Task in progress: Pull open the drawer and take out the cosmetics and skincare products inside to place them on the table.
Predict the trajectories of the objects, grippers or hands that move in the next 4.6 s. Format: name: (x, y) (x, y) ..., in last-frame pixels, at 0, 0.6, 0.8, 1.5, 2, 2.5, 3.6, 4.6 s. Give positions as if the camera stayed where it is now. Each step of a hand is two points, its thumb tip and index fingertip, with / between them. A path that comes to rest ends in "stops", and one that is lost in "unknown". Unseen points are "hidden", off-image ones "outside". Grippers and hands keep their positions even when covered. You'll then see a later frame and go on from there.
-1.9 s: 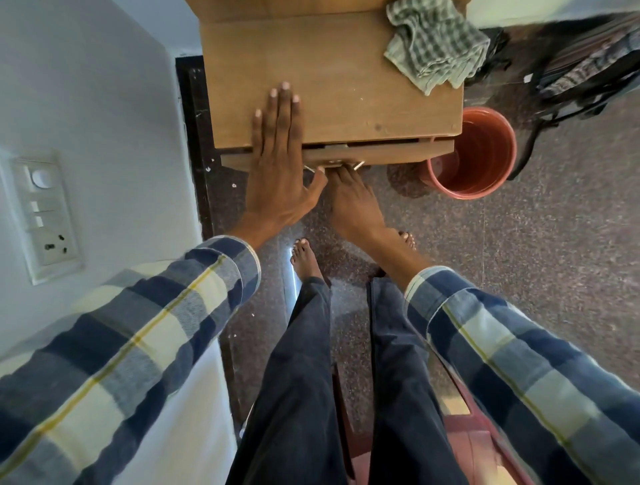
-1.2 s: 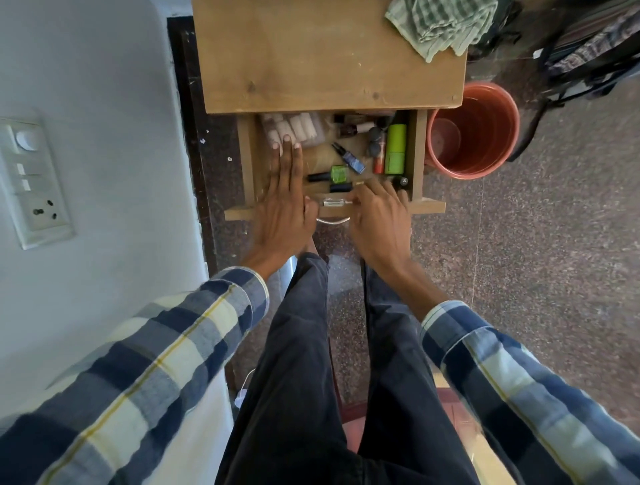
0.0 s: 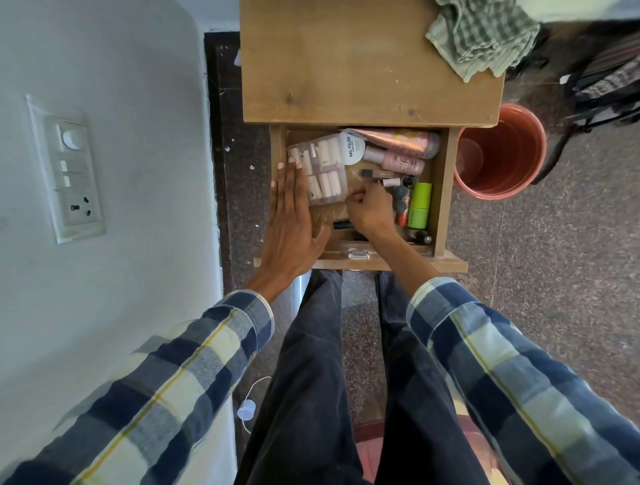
clear plastic box of false nails: (319, 169) (325, 145) (314, 70) (275, 31) stops
pink Vaseline lotion tube: (396, 141) (396, 141) (396, 141) (396, 141) (396, 141) (398, 137) (438, 61) outside
round white jar: (350, 148) (350, 148) (350, 148) (350, 148) (350, 148) (349, 146) (415, 125) (351, 146)
left hand: (324, 216)/(293, 167) (348, 182)/(280, 119) (313, 112)/(260, 67) (282, 68)/(241, 38) (299, 126)/(273, 82) (355, 139)/(327, 132) (381, 58)/(379, 10) (349, 168)/(349, 147)
right hand: (352, 201)/(345, 201) (360, 182)/(357, 180) (348, 115)/(346, 120) (313, 70)/(316, 53) (366, 138)/(360, 129) (418, 168)/(417, 157) (444, 76)/(454, 80) (434, 97)/(445, 96)

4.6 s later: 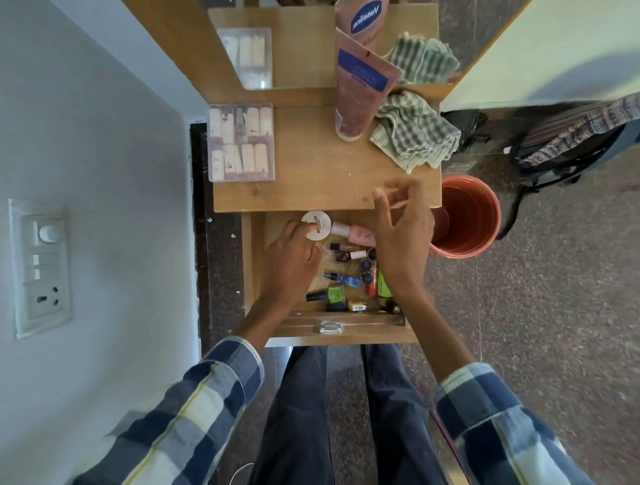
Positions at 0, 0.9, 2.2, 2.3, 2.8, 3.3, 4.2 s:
round white jar: (316, 225) (316, 236) (299, 122) stops
pink bottle with pale cap: (355, 234) (351, 236) (378, 127) (376, 126) (375, 132) stops
dark nail polish with round black cap: (367, 277) (367, 277) (367, 277) (367, 277) (367, 277) (367, 277) (339, 228)
brown nail polish with round black cap: (367, 265) (367, 265) (367, 265) (367, 265) (367, 265) (367, 265) (377, 244)
left hand: (316, 245)/(314, 226) (327, 257)/(305, 224) (305, 145)/(279, 122) (305, 144)/(279, 121) (333, 188)/(318, 167) (343, 266)/(344, 249) (330, 233)/(334, 212)
right hand: (379, 190)/(388, 188) (372, 241)/(363, 232) (365, 153)/(379, 139) (365, 152)/(377, 135) (367, 161)/(385, 139) (378, 255)/(385, 248) (372, 247)/(381, 238)

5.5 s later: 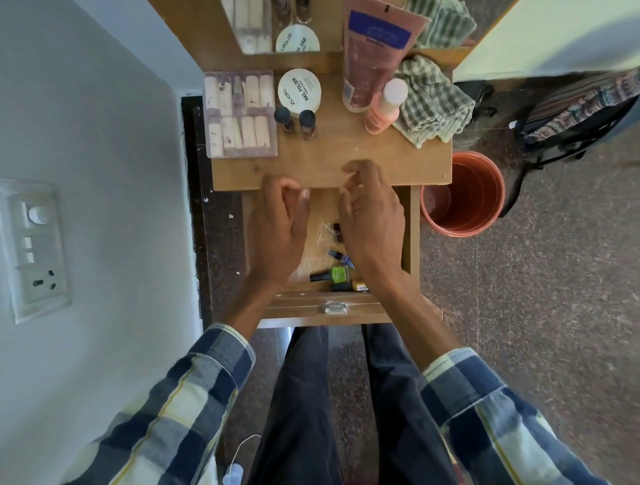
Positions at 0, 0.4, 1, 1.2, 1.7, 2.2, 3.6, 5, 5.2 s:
blue nail polish: (342, 258) (348, 261) (349, 238) (354, 223) (383, 214) (390, 176) (352, 119) stops
maroon nail polish with white cap: (340, 238) (340, 238) (340, 238) (340, 238) (355, 237) (341, 212) (339, 125) stops
nude nail polish with square black cap: (338, 227) (338, 227) hidden hidden hidden hidden hidden (348, 225) (350, 222)
left hand: (300, 189)/(291, 188) (330, 260)/(335, 250) (346, 222)/(339, 224) (345, 204)/(346, 209) (351, 242)/(348, 227) (342, 220)/(334, 207) (334, 150)/(324, 136) (343, 233)/(336, 208) (345, 228)/(341, 220)
right hand: (347, 191)/(348, 171) (371, 245)/(365, 239) (351, 244)/(355, 233) (353, 233)/(364, 226) (381, 223)/(391, 218) (388, 186)/(398, 181) (356, 145)/(366, 129) (384, 230)/(392, 218) (387, 230)/(394, 222)

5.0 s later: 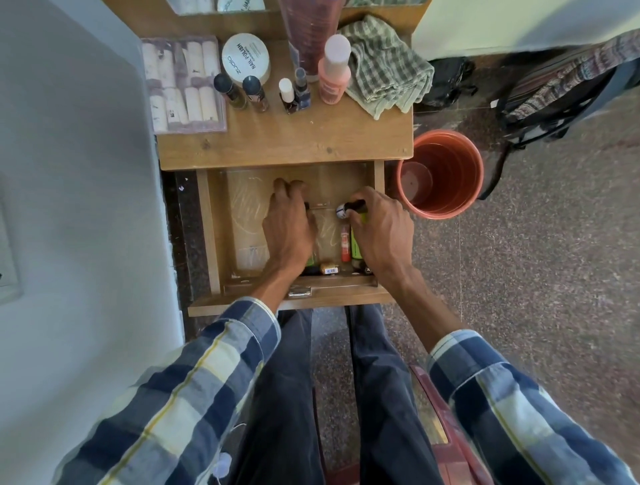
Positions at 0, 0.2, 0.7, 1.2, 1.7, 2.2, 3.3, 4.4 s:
nude nail polish with square black cap: (314, 207) (316, 203) (272, 161) (262, 116) stops
silvery nail polish with black cap: (349, 209) (349, 207) (321, 154) (299, 117) stops
green nail polish with black cap: (311, 260) (311, 260) (311, 260) (311, 260) (311, 260) (304, 259) (245, 173) (205, 140)
yellow nail polish with black cap: (324, 269) (324, 269) (324, 269) (324, 269) (324, 269) (315, 270) (302, 204) (223, 139)
left hand: (310, 215)/(302, 190) (311, 210)/(307, 201) (282, 164)/(268, 157) (270, 115)/(254, 111) (280, 151)/(268, 163) (292, 264)/(295, 251) (242, 172)/(225, 163) (220, 161)/(179, 149)
right hand: (348, 209)/(356, 197) (350, 209)/(357, 200) (320, 159)/(331, 145) (296, 122)/(312, 100) (315, 150)/(327, 139) (334, 254)/(325, 256) (306, 212)/(313, 204) (241, 176)/(254, 169)

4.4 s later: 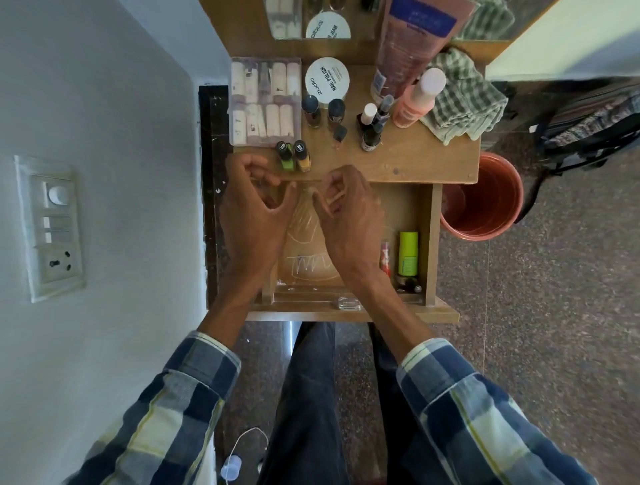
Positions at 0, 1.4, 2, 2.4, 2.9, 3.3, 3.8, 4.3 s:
pink and red lip balm tube: (385, 258) (391, 259) (333, 178) (341, 158) stops
beige nail polish with black cap: (409, 287) (409, 284) (391, 195) (365, 160) (358, 159) stops
left hand: (298, 176)/(259, 162) (394, 246)/(378, 252) (338, 182)/(321, 177) (345, 158)/(332, 151) (339, 174)/(331, 161) (380, 222)/(375, 225) (419, 254)/(407, 240) (410, 263)/(400, 253)
right hand: (313, 190)/(327, 185) (420, 276)/(421, 273) (395, 194)/(400, 185) (369, 162)/(374, 151) (383, 174)/(391, 154) (427, 252)/(426, 235) (425, 266)/(426, 251) (417, 272)/(426, 249)

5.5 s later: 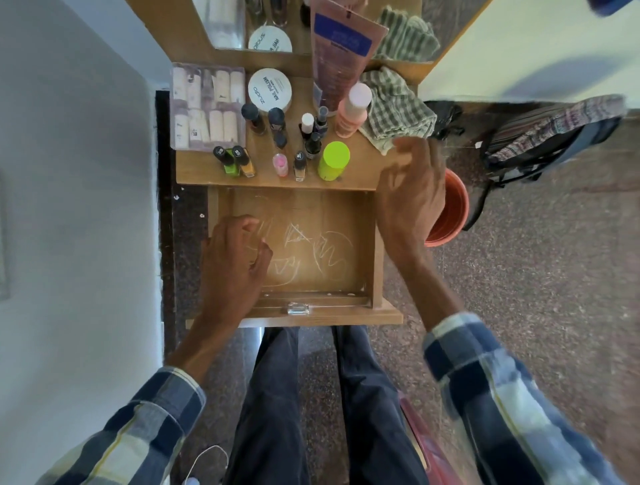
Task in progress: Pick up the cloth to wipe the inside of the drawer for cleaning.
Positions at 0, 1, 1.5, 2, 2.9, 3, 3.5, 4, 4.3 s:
green checkered cloth: (398, 108) (360, 229) (272, 212) (340, 209) (328, 228) (315, 227) (257, 278) (267, 277) (272, 278)
left hand: (262, 242)/(251, 222) (239, 264)/(216, 218) (231, 261)/(218, 221) (229, 258)/(216, 221) (238, 252)/(216, 219) (236, 252)/(215, 219) (235, 253)/(213, 220) (234, 252)/(215, 219) (230, 251)/(216, 220)
right hand: (399, 166)/(399, 143) (355, 243)/(367, 236) (273, 238)/(264, 205) (334, 240)/(347, 218) (330, 246)/(333, 229) (316, 246)/(319, 226) (263, 280)/(259, 269) (278, 278)/(276, 276) (286, 284)/(283, 281)

